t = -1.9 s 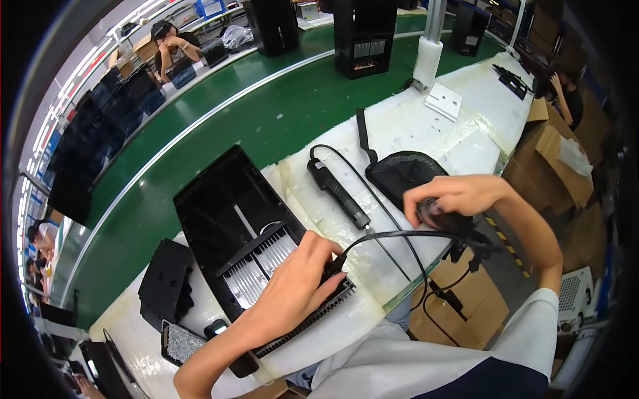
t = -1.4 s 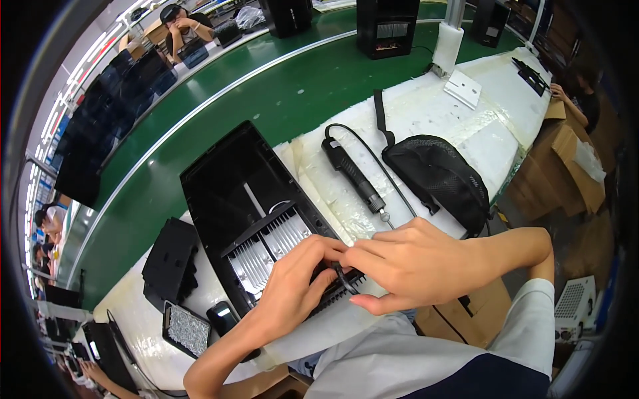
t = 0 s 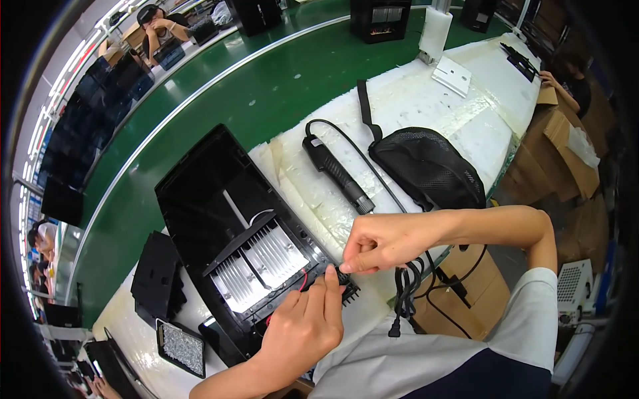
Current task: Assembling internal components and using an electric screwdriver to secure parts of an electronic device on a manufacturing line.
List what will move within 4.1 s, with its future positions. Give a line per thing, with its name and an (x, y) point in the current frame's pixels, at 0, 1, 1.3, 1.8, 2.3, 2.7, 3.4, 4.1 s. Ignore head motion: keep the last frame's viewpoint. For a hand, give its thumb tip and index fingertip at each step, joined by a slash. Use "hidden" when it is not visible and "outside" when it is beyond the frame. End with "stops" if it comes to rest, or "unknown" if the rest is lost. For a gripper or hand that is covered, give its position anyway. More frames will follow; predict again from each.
black open device housing: (250, 244) (257, 237) (257, 237) (257, 237) (257, 237) (261, 236) (267, 234) (268, 232)
black plastic divider plate: (157, 274) (157, 274) (153, 276) (154, 298) (170, 189) (217, 190) (239, 223) (248, 219)
black plastic divider plate: hidden hidden (162, 292) (183, 299) stops
bundled black power cord: (405, 284) (400, 302) (394, 306) stops
left hand: (335, 293)/(329, 270) (207, 288)/(188, 270) (157, 305)/(142, 289) (148, 341)/(133, 330) (199, 319)/(174, 294) (214, 269)/(178, 235) (218, 272)/(180, 234) (217, 275)/(180, 234)
right hand: (341, 273)/(382, 272) (372, 251)/(390, 258) (367, 244)/(379, 247) (267, 350)/(244, 320) (182, 210)/(172, 184) (263, 157)/(220, 155) (261, 192)/(226, 193) (258, 212)/(248, 203)

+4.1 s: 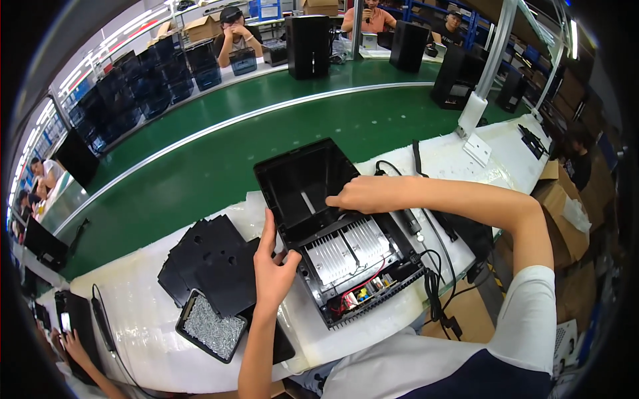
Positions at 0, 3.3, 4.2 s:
black electric screwdriver: (407, 217) (571, 255) (493, 288)
left hand: (294, 255)/(270, 211) (220, 343)/(218, 336) (202, 341)/(201, 338)
right hand: (347, 211)/(339, 203) (612, 261)/(614, 222) (464, 246)/(493, 195)

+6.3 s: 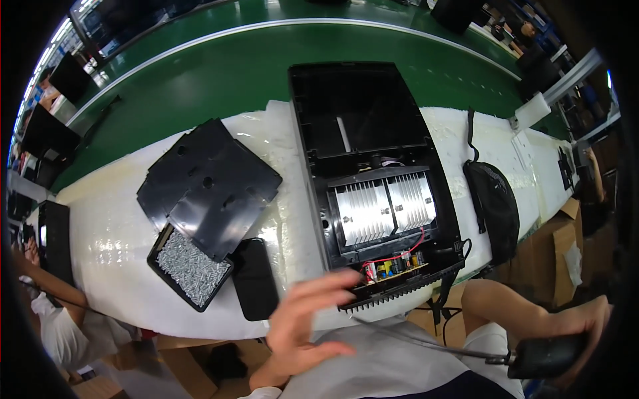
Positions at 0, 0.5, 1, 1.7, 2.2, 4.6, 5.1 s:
black open device housing: (371, 180) (362, 182) (371, 181) (373, 174) (374, 178) (388, 212) (366, 213)
black electric screwdriver: hidden (475, 318) (448, 321) (378, 326) (574, 293) (591, 227) (591, 187)
left hand: (356, 345)/(331, 291) (348, 306)/(347, 274) (351, 303)/(351, 273) (379, 309)/(361, 260) (376, 304)/(355, 270) (379, 226)/(367, 191) (362, 223)/(352, 219)

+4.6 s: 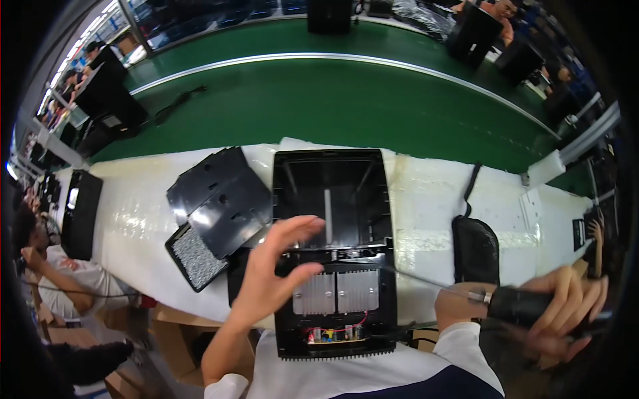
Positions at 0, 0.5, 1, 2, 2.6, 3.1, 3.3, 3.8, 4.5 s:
black open device housing: (334, 254) (334, 249) (333, 250) (335, 249) (332, 244) (331, 245) (330, 247) (338, 255) (346, 283)
black electric screwdriver: (544, 311) (543, 274) (564, 330) (523, 256) (478, 233) (468, 223) (464, 229) (469, 220) (553, 326)
left hand: (325, 263)/(322, 236) (330, 256)/(323, 251) (364, 265)/(369, 246) (317, 256)/(315, 248) (318, 254)/(315, 242) (319, 255)/(316, 242) (318, 254)/(315, 241) (297, 259)/(300, 232) (299, 248)/(335, 221)
right hand: (586, 329)/(590, 305) (578, 310)/(588, 271) unknown

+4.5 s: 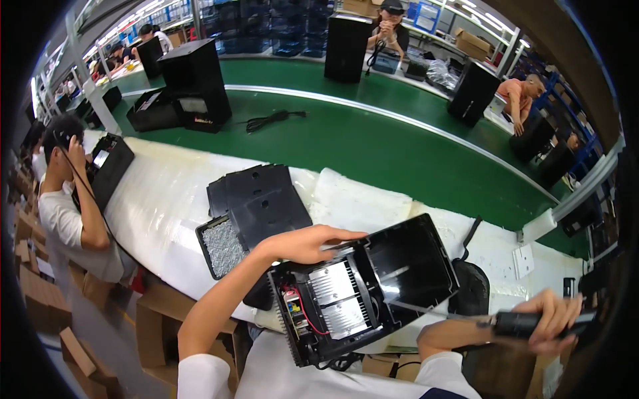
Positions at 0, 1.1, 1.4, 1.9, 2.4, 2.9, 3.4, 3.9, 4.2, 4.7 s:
black open device housing: (364, 289) (367, 288) (367, 288) (367, 288) (364, 288) (362, 290) (363, 290) (363, 287) (392, 280) (381, 262)
black electric screwdriver: (539, 325) (518, 329) (506, 341) (512, 336) (471, 193) (431, 192) (427, 191) (403, 195) (478, 190) (552, 315)
left hand: (332, 253)/(367, 235) (273, 259)/(268, 254) (335, 272)/(336, 283) (350, 282)/(348, 261) (326, 268)/(327, 247) (328, 269)/(328, 250) (321, 267)/(327, 250) (290, 306)/(276, 276) (322, 287)/(317, 245) (384, 186)/(415, 176)
right hand: (568, 338)/(567, 324) (549, 352)/(555, 330) (533, 355)/(543, 335) (545, 345)/(554, 332) (514, 183)/(502, 168) (412, 219)/(422, 191) (405, 218)/(412, 196) (373, 222)/(383, 208) (448, 190)/(456, 191) (563, 331)/(568, 318)

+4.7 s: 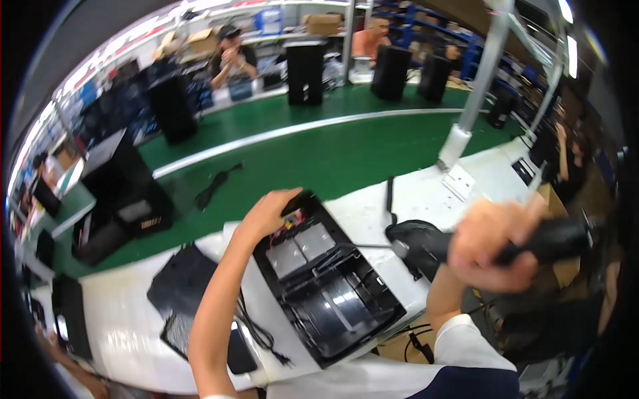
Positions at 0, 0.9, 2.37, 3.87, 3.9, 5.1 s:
black electric screwdriver: (494, 249) (470, 336) (464, 356) (386, 384) (378, 384) (335, 395)
left hand: (280, 216)/(302, 191) (194, 347)/(189, 345) (268, 347)/(267, 339) (335, 374)/(316, 359) (335, 373)/(316, 359) (318, 366)/(307, 354)
right hand: (518, 259)/(520, 237) (507, 358)/(513, 328) (506, 366)/(498, 361) outside outside outside/(314, 398)

